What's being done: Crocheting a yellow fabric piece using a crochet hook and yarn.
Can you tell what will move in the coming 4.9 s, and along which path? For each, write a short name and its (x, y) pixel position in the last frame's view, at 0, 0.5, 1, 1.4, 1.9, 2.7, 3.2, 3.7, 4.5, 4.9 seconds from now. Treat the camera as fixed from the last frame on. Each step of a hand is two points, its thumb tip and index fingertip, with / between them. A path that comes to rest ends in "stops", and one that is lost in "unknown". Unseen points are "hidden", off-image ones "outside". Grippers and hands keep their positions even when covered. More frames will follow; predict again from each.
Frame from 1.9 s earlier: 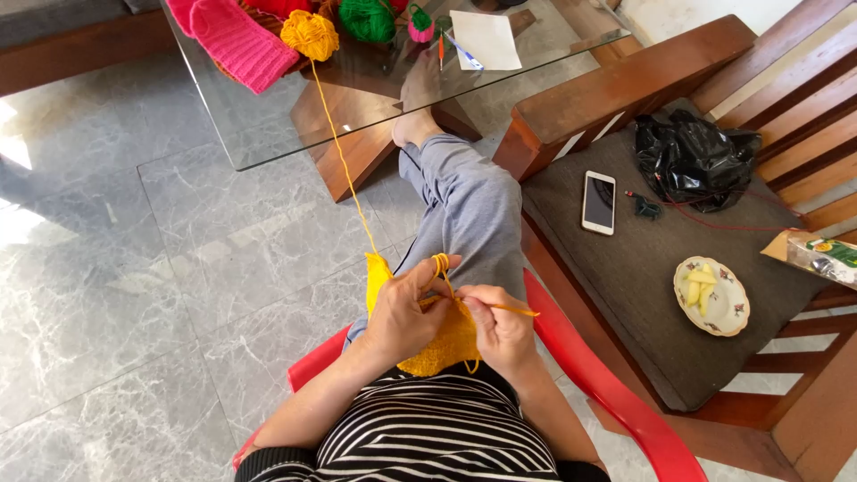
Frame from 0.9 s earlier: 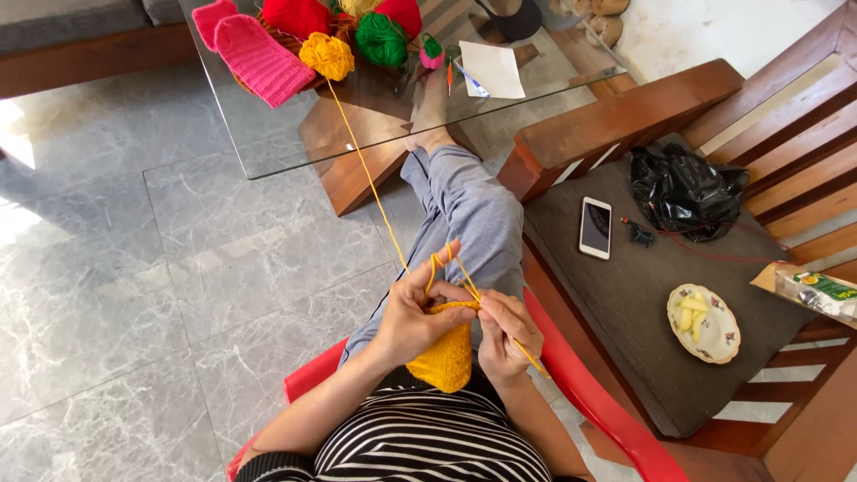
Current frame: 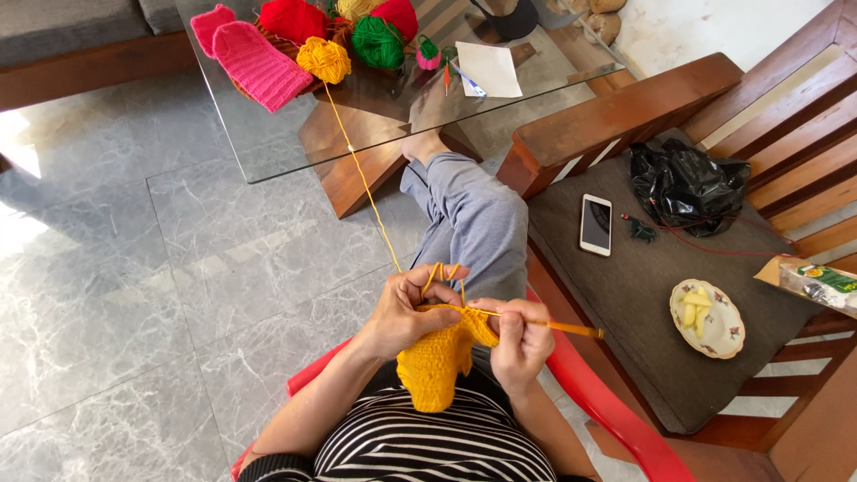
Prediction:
orange crochet hook: (532, 321) (531, 315) (524, 345) (508, 357) (524, 318) (518, 337) (507, 344) (500, 334) (537, 329) (521, 325)
left hand: (465, 318)/(465, 267) (463, 315)/(471, 283) (465, 308)/(466, 264) (460, 310)/(460, 272) (474, 324)/(471, 265) (484, 333)/(477, 266) (482, 327)/(472, 265) (478, 319)/(474, 274) (470, 321)/(467, 291) (479, 329)/(477, 289)
right hand: (513, 310)/(500, 311) (520, 303)/(504, 306) (498, 323)/(489, 317) (480, 335)/(480, 328) (500, 310)/(492, 312) (486, 317)/(482, 307) (478, 322)/(480, 315) (485, 310)/(482, 304) (527, 318)/(510, 325) (494, 314)/(487, 313)

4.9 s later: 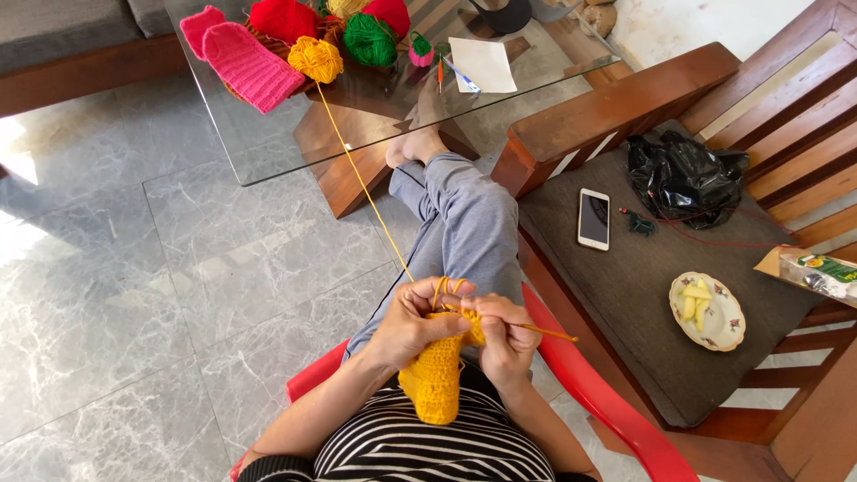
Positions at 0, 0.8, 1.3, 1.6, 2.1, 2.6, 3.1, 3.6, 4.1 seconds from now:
yellow crocheted fabric piece: (434, 370) (450, 355) (446, 365) (449, 375) (443, 368) (443, 363) (437, 366) stops
orange crochet hook: (516, 324) (521, 304) (509, 317) (505, 324) (504, 339) (515, 324) (517, 357) (535, 354) (518, 317)
left hand: (474, 329)/(471, 288) (392, 308)/(361, 314) (459, 290)/(447, 311) (421, 318)/(454, 311) (467, 320)/(463, 265) (468, 317)/(464, 274) (465, 323)/(462, 278) (454, 330)/(463, 301) (466, 329)/(458, 296)
right hand: (489, 313)/(481, 312) (509, 303)/(498, 307) (494, 318)/(482, 322) (492, 328)/(480, 329) (480, 321)/(482, 311) (493, 312)/(479, 302) (489, 340)/(486, 328) (513, 349)/(507, 335) (500, 309)/(489, 310)

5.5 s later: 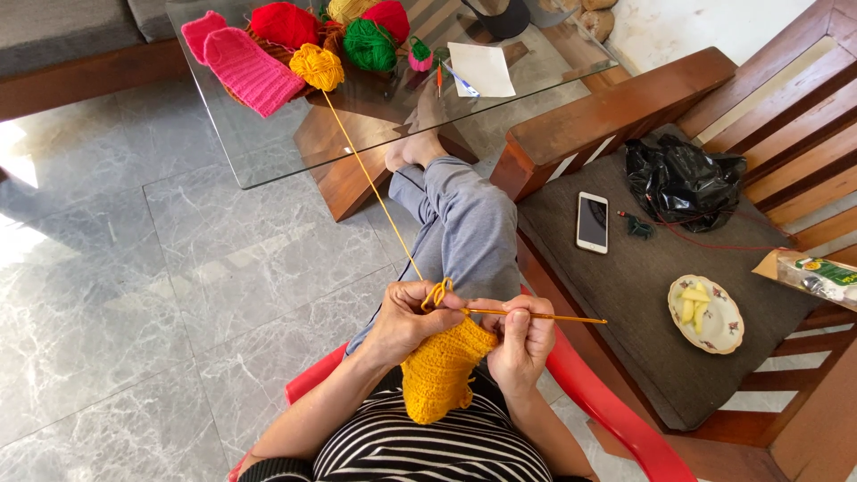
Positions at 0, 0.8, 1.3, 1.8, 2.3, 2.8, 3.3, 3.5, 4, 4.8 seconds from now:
orange crochet hook: (532, 316) (530, 313) (514, 305) (495, 301) (493, 310) (502, 305) (500, 310) (504, 300) (520, 316) (522, 348)
left hand: (466, 318)/(459, 301) (464, 320)/(458, 304) (470, 323)/(464, 305) (480, 330)/(454, 248) (464, 306)/(432, 236) (472, 323)/(436, 236) (466, 317)/(439, 243) (465, 318)/(447, 244) (448, 319)/(454, 269) (446, 320)/(455, 277)
right hand: (528, 311)/(513, 312) (524, 308)/(510, 312) (511, 299)/(499, 307) (499, 293)/(486, 297) (480, 306)/(470, 298) (499, 299)/(489, 294) (500, 303)/(488, 301) (514, 295)/(503, 294) (531, 312)/(518, 312) (522, 354)/(504, 346)

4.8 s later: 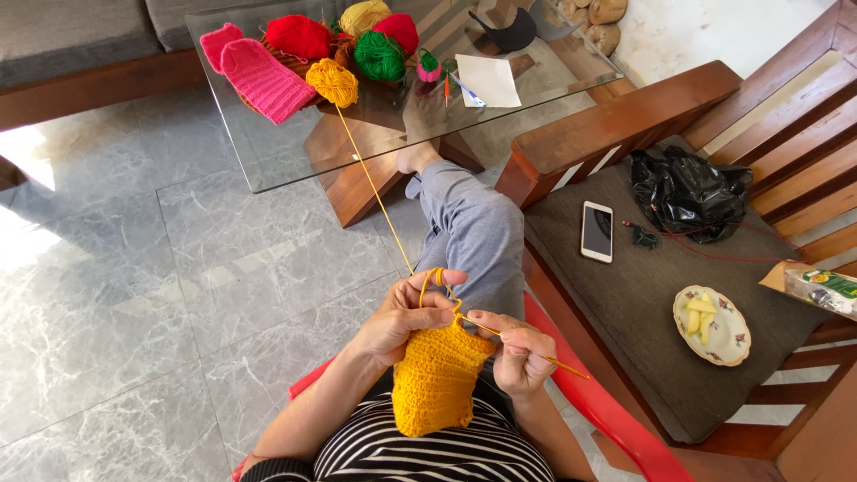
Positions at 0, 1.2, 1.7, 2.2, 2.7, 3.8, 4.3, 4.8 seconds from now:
yellow crocheted fabric piece: (437, 376) (441, 372) (453, 360) (446, 369) (427, 370) (437, 365) (430, 374) (432, 381)
orange crochet hook: (524, 345) (517, 327) (510, 335) (523, 316) (505, 301) (483, 339) (518, 360) (526, 324)
left hand: (449, 319)/(459, 277) (469, 325)/(462, 261) (462, 322)/(416, 230) (472, 343)/(445, 241) (449, 343)/(434, 245) (470, 323)/(439, 243) (457, 330)/(460, 264) (456, 343)/(474, 289)
right hand: (524, 351)/(507, 344) (517, 321)/(502, 318) (492, 319)/(481, 313) (523, 314)/(514, 309) (516, 296)/(500, 303) (467, 328)/(467, 318) (505, 353)/(502, 343) (517, 319)/(508, 324)

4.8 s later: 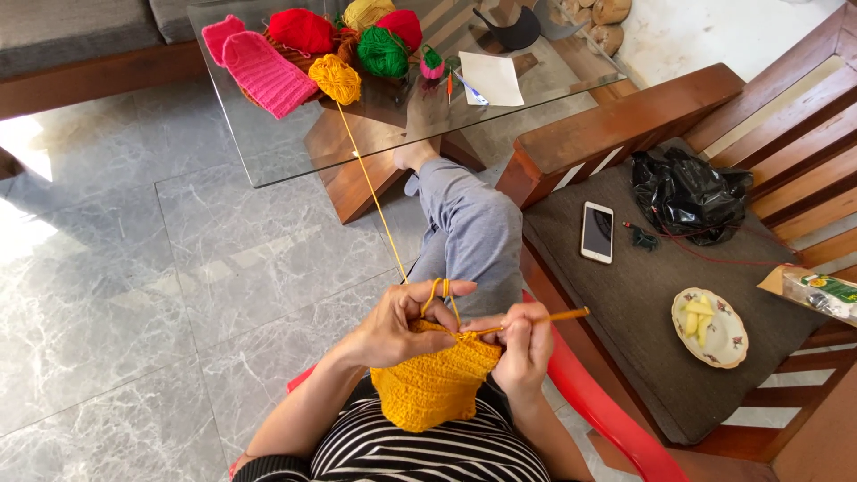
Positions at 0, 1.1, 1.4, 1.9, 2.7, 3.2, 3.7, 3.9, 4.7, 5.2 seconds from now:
orange crochet hook: (525, 323) (530, 321) (523, 311) (506, 358) (516, 321) (491, 338) (519, 346) (526, 327) (490, 339) (511, 343)
left hand: (454, 340)/(473, 286) (465, 340)/(470, 282) (463, 332)/(462, 273) (458, 314)/(450, 282) (475, 329)/(441, 239) (471, 331)/(444, 245) (461, 325)/(454, 255) (458, 334)/(468, 275) (472, 327)/(457, 250) (461, 326)/(458, 269)
right hand: (516, 318)/(507, 323) (539, 318)/(521, 320) (533, 308)/(515, 311) (503, 350)/(497, 344) (508, 315)/(488, 312) (475, 328)/(467, 319) (509, 336)/(502, 333) (528, 319)/(511, 326) (467, 325)/(466, 318) (503, 344)/(493, 331)

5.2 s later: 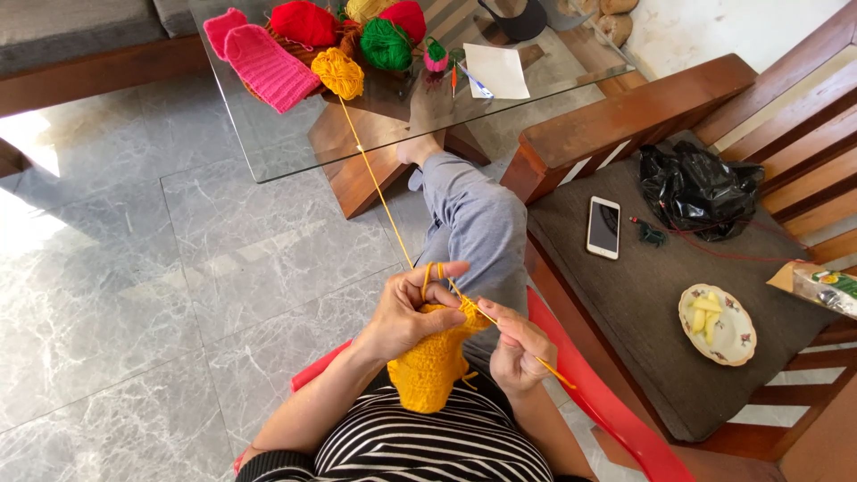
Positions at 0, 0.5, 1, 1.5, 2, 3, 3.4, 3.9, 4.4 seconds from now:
yellow crocheted fabric piece: (430, 360) (418, 381) (450, 362) (482, 373) (459, 353) (439, 365) (446, 348) (432, 372) (434, 373)
orange crochet hook: (517, 339) (538, 332) (528, 317) (525, 314) (524, 352) (537, 323) (495, 353) (520, 371) (532, 324)
golden yellow yarn ball: (337, 72) (337, 72) (337, 72) (344, 81) (344, 99) (348, 108) stops
left hand: (466, 321)/(463, 264) (443, 349)/(469, 326) (477, 329)/(484, 302) (458, 350)/(453, 236) (481, 329)/(443, 230) (467, 336)/(461, 250) (455, 307)/(453, 286) (464, 333)/(468, 260) (460, 330)/(472, 271)
right hand: (509, 340)/(499, 327) (540, 333)/(521, 329) (518, 311)/(502, 309) (526, 307)/(512, 317) (508, 339)/(515, 322) (538, 317)/(523, 321) (485, 345)/(485, 333) (511, 364)/(509, 351) (526, 318)/(518, 321)

